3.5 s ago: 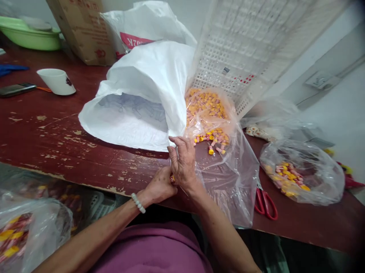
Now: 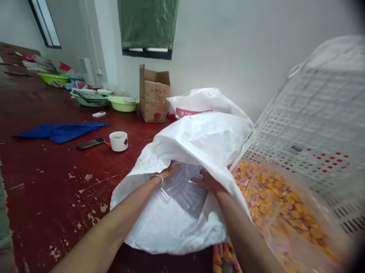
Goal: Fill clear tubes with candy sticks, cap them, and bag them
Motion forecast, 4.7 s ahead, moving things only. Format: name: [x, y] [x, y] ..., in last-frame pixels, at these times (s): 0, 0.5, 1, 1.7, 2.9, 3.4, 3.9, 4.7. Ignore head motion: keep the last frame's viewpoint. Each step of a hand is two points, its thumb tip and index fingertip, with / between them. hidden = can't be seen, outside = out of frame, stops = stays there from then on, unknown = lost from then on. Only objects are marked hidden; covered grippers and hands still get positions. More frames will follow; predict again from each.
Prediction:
white woven sack of tubes: [185, 178] [185, 190] [190, 187] stops
left hand: [173, 156]/[172, 155] [175, 196]/[178, 185] [166, 209]/[173, 188] outside/[183, 263] outside/[200, 269] outside outside outside
right hand: [195, 180]/[200, 176] [191, 213]/[193, 196] [203, 230]/[198, 210] outside/[194, 261] outside/[205, 265] outside outside outside

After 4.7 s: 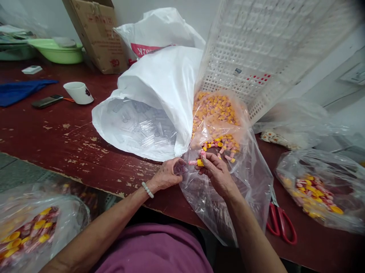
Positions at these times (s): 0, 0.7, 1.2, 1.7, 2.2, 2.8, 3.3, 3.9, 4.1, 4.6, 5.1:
bunch of clear tubes: [180, 168] [182, 170] [183, 172] [186, 179] [178, 170] [188, 176] [171, 166] [180, 169] [182, 171] [183, 179] [164, 177]
pink candy stick with yellow cap: [196, 162] [189, 166] [188, 170] [188, 175] [183, 167] [194, 178] hidden hidden hidden hidden hidden
pink candy stick with yellow cap: [203, 155] [198, 155] [186, 167] [181, 166] [176, 165] [187, 170] hidden hidden hidden hidden hidden
pink candy stick with yellow cap: hidden hidden hidden hidden [218, 156] [194, 171] hidden hidden hidden hidden hidden
pink candy stick with yellow cap: hidden hidden hidden hidden hidden hidden hidden [193, 160] [185, 169] hidden hidden
left hand: [181, 176]/[186, 168] [182, 178]/[188, 170] [180, 180]/[188, 171] [185, 189]/[190, 181] [185, 183]/[186, 171] [184, 185]/[189, 178] [175, 181]/[179, 167] [181, 181]/[185, 170] [184, 180]/[187, 171] [182, 190]/[186, 182] [173, 188]/[175, 182]
right hand: [203, 157]/[199, 158] [196, 161]/[192, 157] [190, 169]/[180, 163] [194, 146]/[192, 139] [215, 156]/[214, 154] [201, 154]/[201, 143] [212, 148]/[208, 143] [194, 160]/[196, 153] [184, 173]/[185, 164] [192, 150]/[186, 141] [163, 191]/[166, 163]

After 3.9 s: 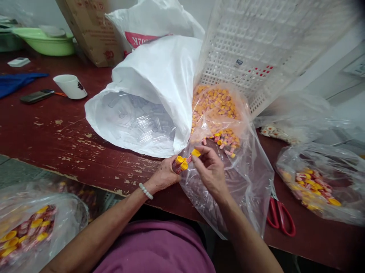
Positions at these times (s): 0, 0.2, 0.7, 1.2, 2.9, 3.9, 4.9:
bunch of clear tubes: [180, 165] [182, 167] [183, 175] [164, 174] hidden hidden hidden
pink candy stick with yellow cap: [193, 155] [185, 165] hidden hidden hidden hidden hidden
left hand: [180, 178]/[185, 166] [184, 176]/[187, 168] [182, 186]/[186, 178] [173, 185]/[175, 179] unknown
right hand: [195, 156]/[196, 149] [184, 170]/[185, 160] [192, 145]/[186, 137] [162, 188]/[165, 160] [155, 143]/[147, 136] [154, 135]/[149, 129] [131, 142]/[133, 134]

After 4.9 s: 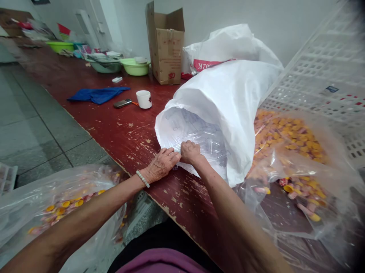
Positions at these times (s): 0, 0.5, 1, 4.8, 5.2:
bunch of clear tubes: hidden [175, 151] [187, 173] [179, 172] [202, 182]
left hand: [173, 161]/[180, 158] [171, 159]/[173, 152] [190, 186]/[191, 164] [189, 181]/[182, 160] [216, 196]/[208, 175]
right hand: [180, 156]/[183, 148] [179, 155]/[181, 143] [185, 180]/[191, 160] [166, 193]/[190, 151] [187, 214]/[214, 170]

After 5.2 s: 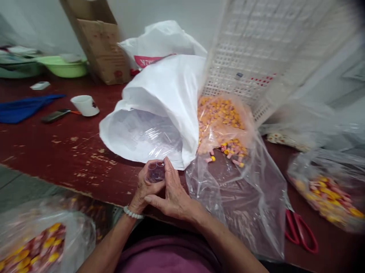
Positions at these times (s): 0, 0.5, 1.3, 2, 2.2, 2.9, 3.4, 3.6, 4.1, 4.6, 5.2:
bunch of clear tubes: [156, 172] [175, 176] [182, 182] [177, 180] [181, 179] [183, 181] [192, 188] [194, 191] [194, 194] [185, 183] [193, 186]
pink candy stick with yellow cap: [211, 159] [211, 160] [189, 182] [181, 178] [185, 178] [187, 177] [198, 190] [200, 194] [201, 198] [190, 184] [198, 191]
pink candy stick with yellow cap: hidden hidden hidden hidden hidden [234, 166] [206, 177] [197, 183] [197, 188] [186, 177] hidden
left hand: [170, 179]/[162, 164] [184, 185]/[178, 171] [187, 194]/[185, 182] [187, 191]/[180, 179] [190, 191]/[183, 180] [193, 197]/[190, 186] [193, 195]/[191, 185] [194, 197]/[194, 188] [196, 202]/[195, 190] [192, 196]/[186, 181] [198, 198]/[193, 186]
right hand: [145, 203]/[164, 159] [213, 161]/[209, 159] [188, 203]/[195, 180] [230, 164]/[228, 158] [242, 166]/[241, 157] [236, 166]/[232, 165] [207, 181]/[202, 174] [207, 188]/[193, 184] [204, 162]/[202, 153] [211, 150]/[210, 146] [196, 188]/[198, 183]

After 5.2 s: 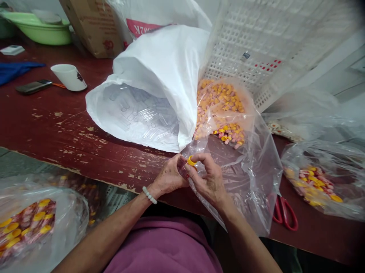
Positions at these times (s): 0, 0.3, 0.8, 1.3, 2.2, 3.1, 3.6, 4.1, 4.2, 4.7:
bunch of clear tubes: [186, 166] [188, 172] [176, 165] [183, 169] [192, 178] [180, 168] [173, 172] [125, 187] [102, 201] hidden
pink candy stick with yellow cap: [191, 172] [195, 175] [181, 166] [189, 171] hidden hidden hidden hidden hidden hidden
pink candy stick with yellow cap: [191, 162] [189, 170] [173, 164] [182, 169] hidden hidden hidden hidden hidden hidden
pink candy stick with yellow cap: hidden hidden hidden [227, 139] [191, 171] hidden hidden hidden hidden hidden
left hand: [190, 178]/[187, 167] [188, 181]/[189, 170] [184, 177]/[179, 161] [182, 178]/[184, 166] [187, 187]/[190, 178] [185, 182]/[185, 170] [185, 186]/[183, 177] [138, 197]/[139, 186] [112, 208]/[110, 199] outside
right hand: [189, 167]/[192, 162] [206, 148]/[205, 141] [225, 137]/[224, 135] [223, 139]/[223, 137] [195, 144]/[191, 134] [176, 185]/[180, 154] [170, 187]/[171, 166] [122, 206]/[124, 175] [113, 212]/[114, 176] [125, 203]/[116, 191]

